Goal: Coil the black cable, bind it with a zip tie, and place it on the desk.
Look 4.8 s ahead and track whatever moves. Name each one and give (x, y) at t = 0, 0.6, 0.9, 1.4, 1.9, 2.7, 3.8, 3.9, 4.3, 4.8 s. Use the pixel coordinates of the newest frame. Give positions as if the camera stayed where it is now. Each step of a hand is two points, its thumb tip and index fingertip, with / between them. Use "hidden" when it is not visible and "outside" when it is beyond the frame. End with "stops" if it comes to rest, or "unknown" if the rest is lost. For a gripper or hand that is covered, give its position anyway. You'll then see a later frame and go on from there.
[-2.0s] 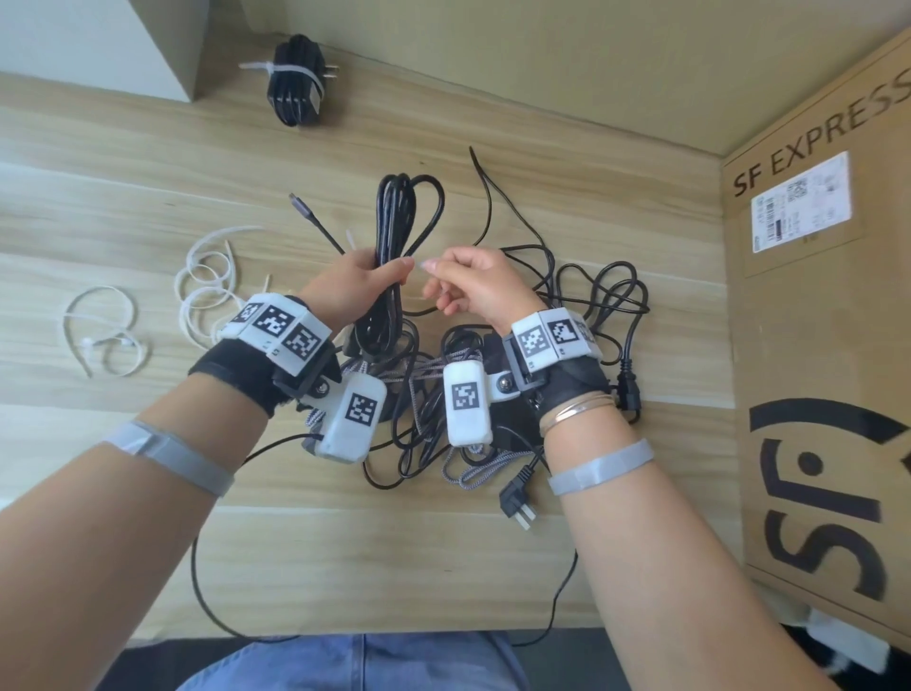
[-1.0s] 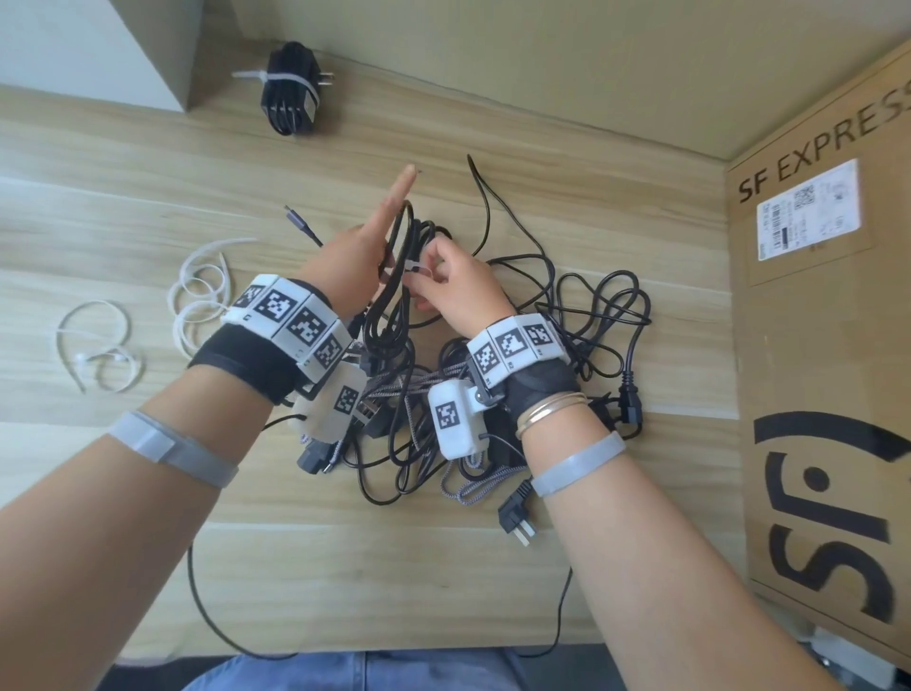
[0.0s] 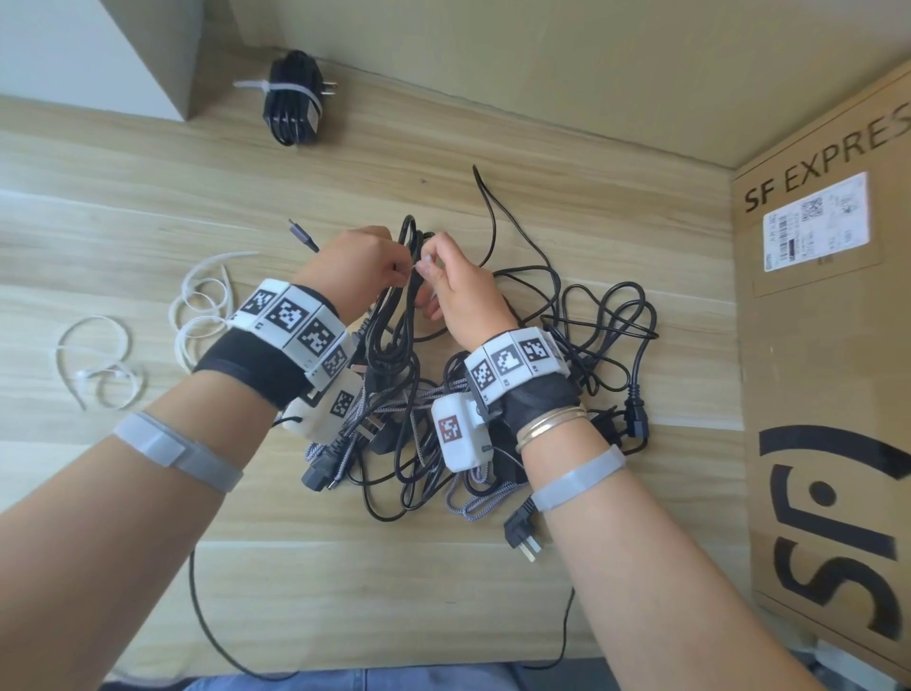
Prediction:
thick black power cord: (397, 296) (398, 298) (397, 298) (401, 303) (404, 304) (413, 305) (424, 276) (421, 278) (465, 273) (463, 284)
white zip tie: (416, 265) (414, 265) (410, 264) (417, 280) (433, 294) hidden (431, 265) (433, 269) (466, 269) (465, 278)
left hand: (400, 271)/(401, 275) (412, 279)/(405, 280) (408, 278)/(405, 266) (413, 284)/(403, 282) (405, 286)/(401, 284) (399, 292)/(417, 290) (432, 263)/(412, 261) (428, 268)/(417, 264) (408, 291)/(425, 280) (425, 282)/(455, 278)
right hand: (421, 259)/(425, 270) (409, 266)/(420, 273) (411, 259)/(419, 273) (433, 263)/(433, 298) (468, 263)/(473, 298) (418, 280)/(443, 310) (448, 268)/(442, 297) (439, 278)/(428, 297) (471, 279)/(441, 294) (468, 283)/(452, 299)

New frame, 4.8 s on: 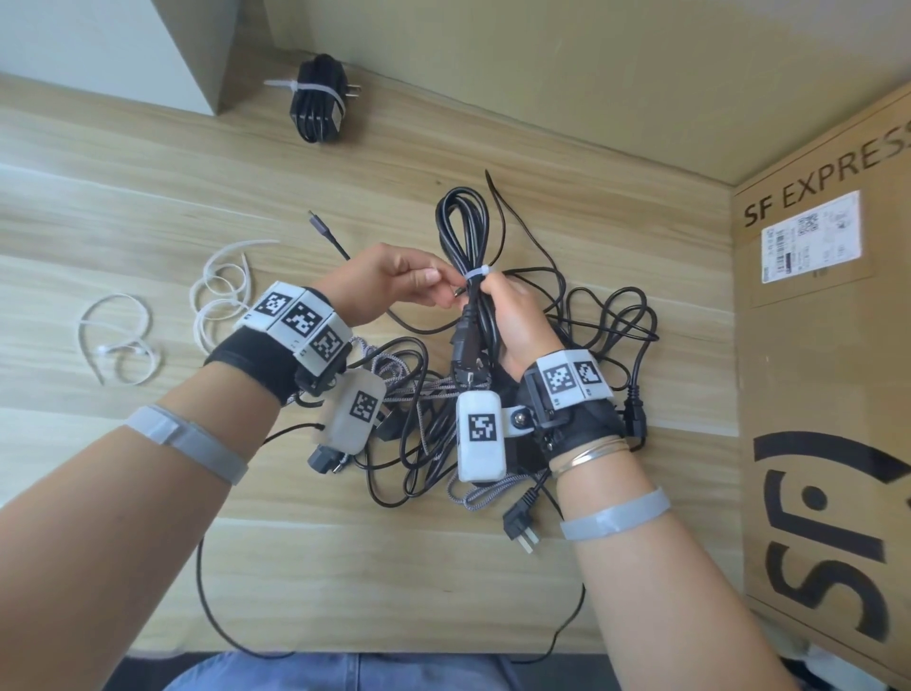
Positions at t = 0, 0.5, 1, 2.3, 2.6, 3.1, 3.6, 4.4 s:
thick black power cord: (474, 278) (457, 283) (453, 294) (455, 287) (456, 294) (459, 286) (483, 275) (480, 228)
white zip tie: (475, 272) (458, 279) (453, 291) (454, 285) (455, 295) (459, 283) (467, 258) (480, 216)
left hand: (438, 274)/(467, 272) (435, 264)/(441, 271) (434, 279)/(438, 285) (435, 268)/(430, 264) (440, 277)/(434, 280) (478, 297)/(439, 280) (462, 292)/(447, 304) (479, 260)/(456, 244)
right hand: (478, 278)/(463, 292) (461, 283)/(445, 296) (456, 297)/(437, 293) (454, 295)/(431, 265) (450, 266)/(415, 291) (477, 258)/(456, 273) (481, 260)/(461, 277) (475, 266)/(458, 225)

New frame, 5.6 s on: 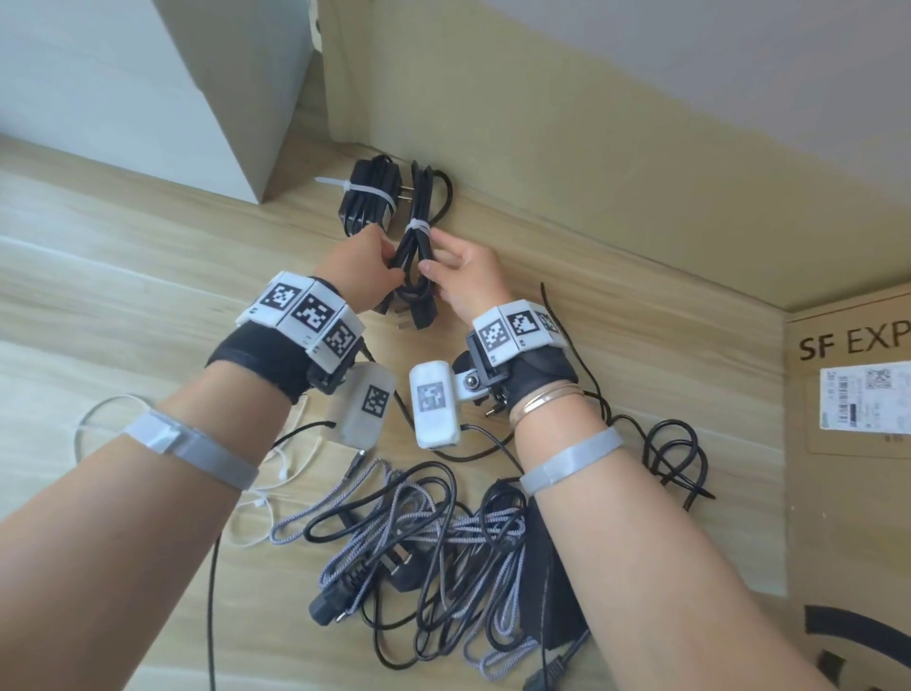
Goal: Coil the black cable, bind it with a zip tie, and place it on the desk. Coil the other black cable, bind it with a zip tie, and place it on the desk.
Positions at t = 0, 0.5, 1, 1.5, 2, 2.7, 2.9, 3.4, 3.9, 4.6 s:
thick black power cord: (419, 239) (421, 241) (423, 244) (427, 250) (428, 260) stops
white zip tie: (419, 225) (422, 228) (422, 232) (428, 244) stops
thin black cable with barrel plug: (558, 321) (558, 321) (558, 321) (558, 321) (558, 321) (558, 321) (558, 321) (520, 327) (556, 304) (494, 243)
black USB cable: (453, 457) (453, 457) (453, 457) (453, 457) (453, 457) (453, 457) (469, 488) (507, 575) stops
left hand: (406, 268)/(393, 254) (401, 268)/(391, 240) (413, 278)/(409, 244) (446, 316)/(444, 283) (471, 366)/(471, 340) (480, 430)/(479, 403) (472, 422)/(471, 398) (498, 380)/(484, 365) (515, 343)/(521, 370) (524, 329)/(528, 363)
right hand: (419, 273)/(428, 234) (424, 264)/(435, 238) (458, 289)/(455, 260) (490, 326)/(474, 304) (508, 373)/(486, 353) (531, 413)/(518, 398) (541, 416)/(541, 381) (500, 380)/(493, 374) (546, 368)/(568, 314) (513, 383)/(497, 382)

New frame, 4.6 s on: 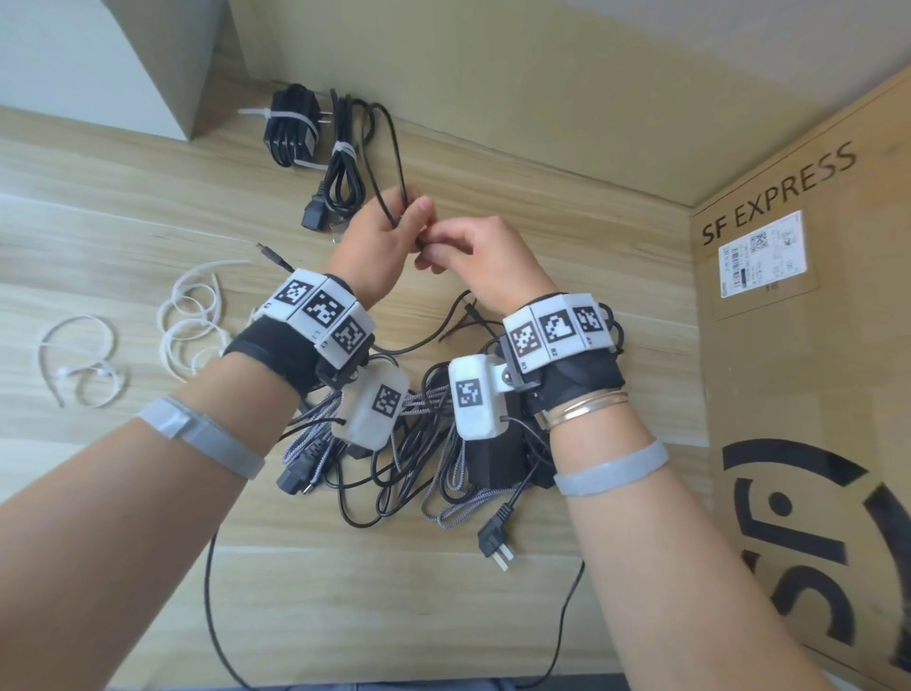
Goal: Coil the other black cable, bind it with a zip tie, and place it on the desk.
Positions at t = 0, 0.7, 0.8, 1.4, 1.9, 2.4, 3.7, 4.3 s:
thin black cable with barrel plug: (391, 128) (391, 144) (418, 146) (431, 211) (420, 179) (394, 191) (352, 248) (352, 248)
black USB cable: (399, 350) (399, 350) (399, 350) (399, 350) (405, 342) (431, 358) (424, 301) (412, 284)
left hand: (424, 196)/(430, 224) (408, 196)/(397, 210) (439, 214)/(431, 227) (413, 266)/(427, 270) (404, 236)/(413, 247) (379, 265)/(376, 241) (430, 260)/(421, 287) (413, 273)/(424, 275)
right hand: (424, 249)/(410, 250) (467, 245)/(468, 261) (463, 235)/(470, 267) (478, 289)/(464, 275) (432, 322)/(434, 316) (458, 274)/(471, 308) (444, 289)/(430, 295) (434, 298)/(435, 294)

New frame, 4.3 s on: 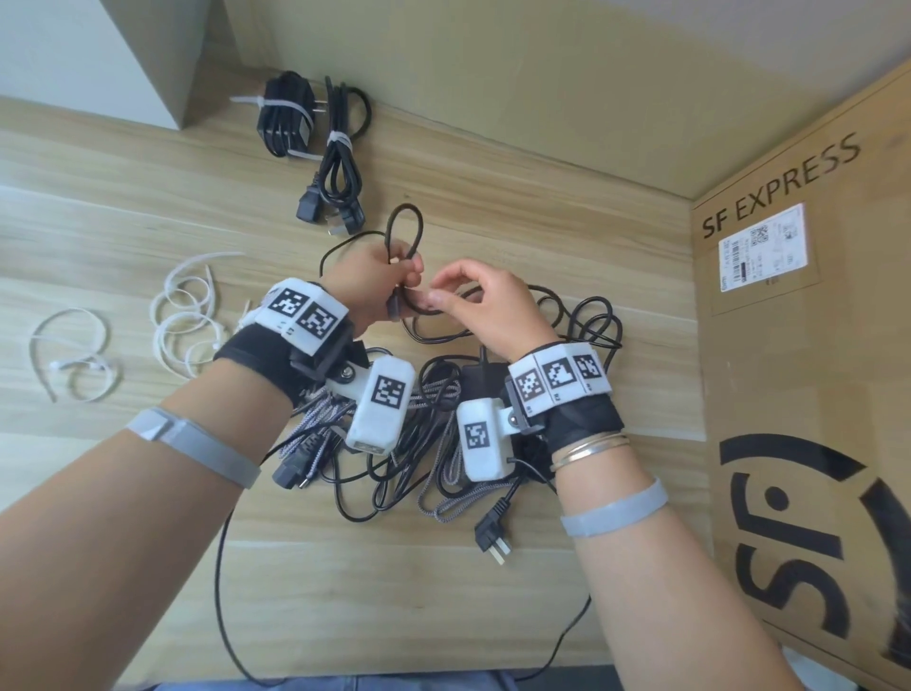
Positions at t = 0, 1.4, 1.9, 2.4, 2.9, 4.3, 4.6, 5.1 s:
black USB cable: (406, 278) (445, 242) (426, 239) (414, 232) (462, 277) (465, 260) (475, 259) (438, 231)
left hand: (409, 266)/(420, 268) (480, 275)/(462, 268) (440, 242)/(448, 257) (428, 242)/(428, 246) (487, 295)/(483, 309) (504, 281)/(500, 266) (507, 270)/(504, 271) (464, 236)/(463, 241)
right hand: (430, 292)/(431, 287) (483, 235)/(481, 242) (449, 286)/(461, 280) (489, 311)/(499, 337) (485, 269)/(494, 300) (492, 292)/(500, 304) (497, 298)/(492, 287) (577, 323)/(535, 308)

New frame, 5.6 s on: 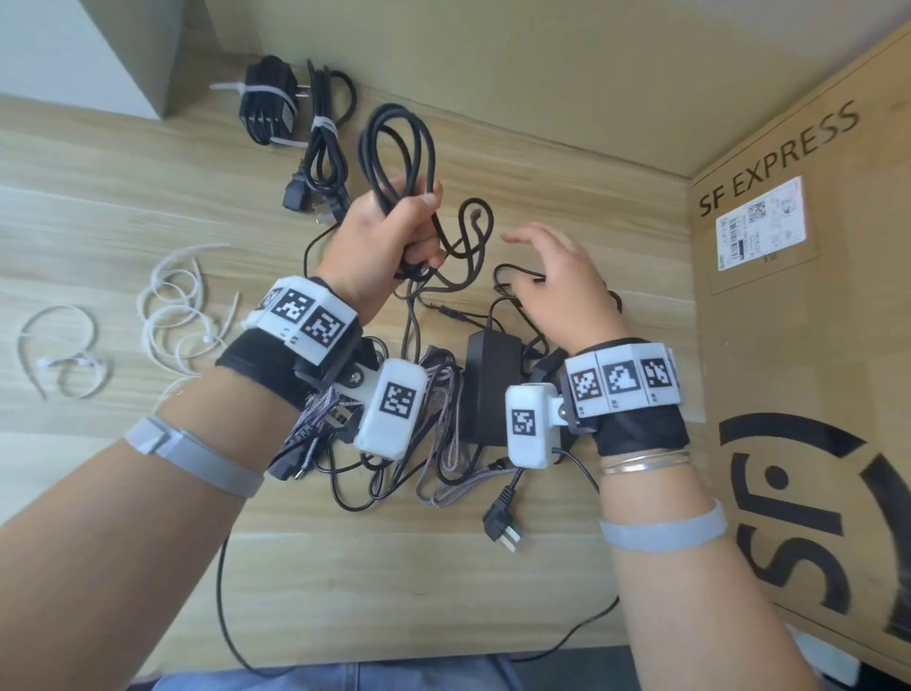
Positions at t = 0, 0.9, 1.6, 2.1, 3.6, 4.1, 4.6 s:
black USB cable: (403, 192) (300, 178) (375, 208) (404, 227) (391, 216) (430, 252) (424, 250)
left hand: (434, 204)/(431, 207) (334, 179)/(333, 183) (405, 219)/(405, 221) (439, 233)/(432, 235) (422, 223)/(417, 235) (447, 277)/(446, 295) (442, 272)/(431, 284)
right hand: (514, 272)/(500, 228) (559, 324)/(549, 302) (437, 246)/(428, 246) (411, 272)/(415, 270) (479, 254)/(450, 254) (471, 241)/(458, 248) (470, 243)/(461, 245)

